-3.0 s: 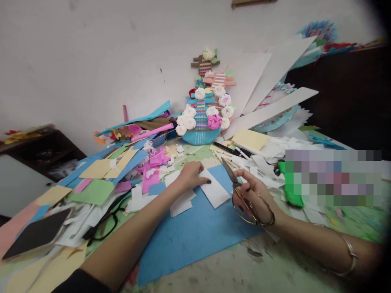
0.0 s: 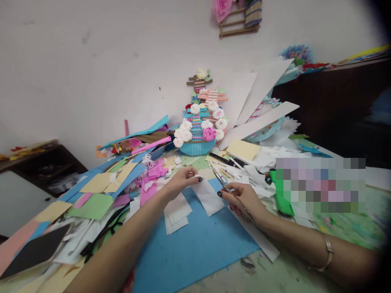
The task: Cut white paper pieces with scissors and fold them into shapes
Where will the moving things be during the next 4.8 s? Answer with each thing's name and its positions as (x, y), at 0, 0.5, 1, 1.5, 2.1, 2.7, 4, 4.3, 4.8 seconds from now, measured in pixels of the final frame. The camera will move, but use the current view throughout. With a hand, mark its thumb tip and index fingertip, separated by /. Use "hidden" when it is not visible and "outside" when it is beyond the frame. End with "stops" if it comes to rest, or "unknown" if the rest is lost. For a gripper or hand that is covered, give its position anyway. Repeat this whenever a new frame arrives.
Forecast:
gold-handled scissors: (232, 196) (229, 206) (229, 207) (224, 215) (224, 222) (226, 223) (225, 220) stops
white paper rectangle: (208, 196) (201, 197) (198, 194) (182, 184) (184, 188) (185, 192) (187, 190) (191, 190) (192, 190)
left hand: (204, 180)/(198, 178) (193, 182)/(188, 173) (208, 196)/(205, 191) (186, 181)/(183, 176) (187, 181)/(188, 180) (190, 183)/(190, 184) (193, 182)/(192, 181) (202, 193)/(199, 187) (205, 194)/(201, 189)
right hand: (218, 193)/(220, 195) (217, 209)/(221, 213) (214, 208)/(219, 211) (218, 212)/(218, 228) (217, 217)/(217, 234) (221, 218)/(217, 237) (217, 209)/(216, 232) (219, 210)/(215, 228) (220, 211)/(217, 227)

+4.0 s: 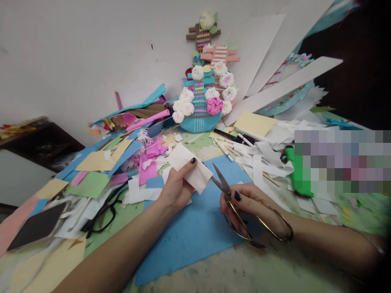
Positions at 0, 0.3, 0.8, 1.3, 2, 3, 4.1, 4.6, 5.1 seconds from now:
gold-handled scissors: (237, 203) (237, 201) (239, 201) (238, 201) (239, 204) (243, 205) stops
white paper rectangle: (190, 168) (194, 169) (196, 169) (194, 167) (195, 169) (205, 179) (203, 179) (205, 178) (210, 186)
left hand: (197, 160)/(195, 158) (209, 172)/(204, 166) (212, 174)/(207, 168) (208, 173)/(204, 165) (199, 164)/(204, 165) (214, 176)/(214, 174) (215, 176)/(215, 174) (200, 167)/(202, 164) (209, 175)/(205, 174)
right hand: (228, 191)/(224, 214) (230, 193)/(224, 210) (232, 194)/(226, 209) (232, 195)/(227, 208) (235, 203)/(227, 192) (239, 202)/(232, 188) (228, 203)/(231, 189) (239, 208)/(231, 190) (242, 213)/(228, 191)

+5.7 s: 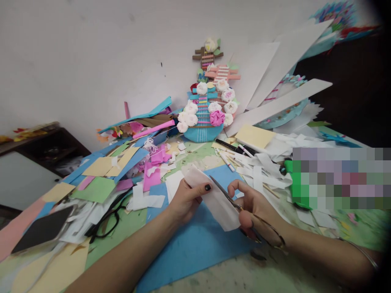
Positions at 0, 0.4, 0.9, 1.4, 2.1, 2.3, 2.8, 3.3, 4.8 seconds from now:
gold-handled scissors: (244, 215) (244, 216) (244, 215) (243, 215) (242, 214) (241, 214) (241, 220) (236, 228) (241, 221)
white paper rectangle: (214, 199) (215, 201) (220, 209) (219, 204) (213, 202) (215, 205) (216, 210) (217, 213) (229, 231)
left hand: (212, 186)/(211, 186) (214, 188)/(214, 187) (220, 195)/(219, 190) (208, 185)/(198, 173) (202, 178)/(195, 176) (204, 181)/(201, 166) (211, 196)/(212, 194) (212, 206)/(214, 206) (222, 212)/(221, 206)

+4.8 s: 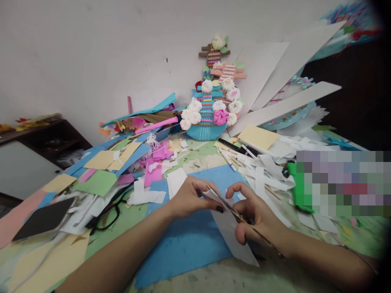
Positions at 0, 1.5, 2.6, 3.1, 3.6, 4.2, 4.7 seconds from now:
gold-handled scissors: (243, 221) (245, 203) (244, 203) (247, 187) (243, 173) (235, 167) (239, 170)
white paper rectangle: (231, 230) (200, 223) (197, 224) (201, 217) (207, 196) (194, 193) (192, 189)
left hand: (224, 210)/(224, 205) (212, 200)/(215, 200) (209, 200)/(215, 200) (212, 192)/(213, 191) (200, 175)/(204, 167) (183, 170)/(189, 164) (197, 216)/(200, 207)
right hand: (225, 236)/(229, 201) (233, 224)/(235, 203) (233, 227)/(246, 211) (233, 195)/(237, 184) (248, 180)/(244, 171) (242, 179)/(238, 175) (234, 177)/(227, 174)

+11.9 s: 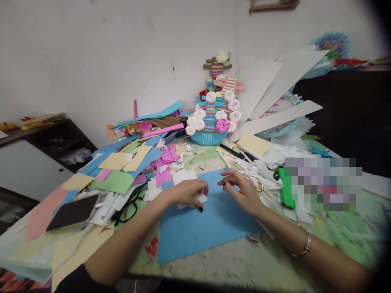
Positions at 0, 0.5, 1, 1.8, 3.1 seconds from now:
white paper rectangle: (195, 189) (191, 186) (218, 195) (216, 200) (214, 203)
left hand: (203, 208)/(206, 196) (196, 173)/(191, 175) (215, 197)/(215, 181) (207, 196)/(201, 194) (214, 208)/(221, 209)
right hand: (224, 181)/(222, 175) (216, 195)/(213, 185) (229, 188)/(222, 191) (228, 202)/(224, 206) (228, 199)/(225, 201)

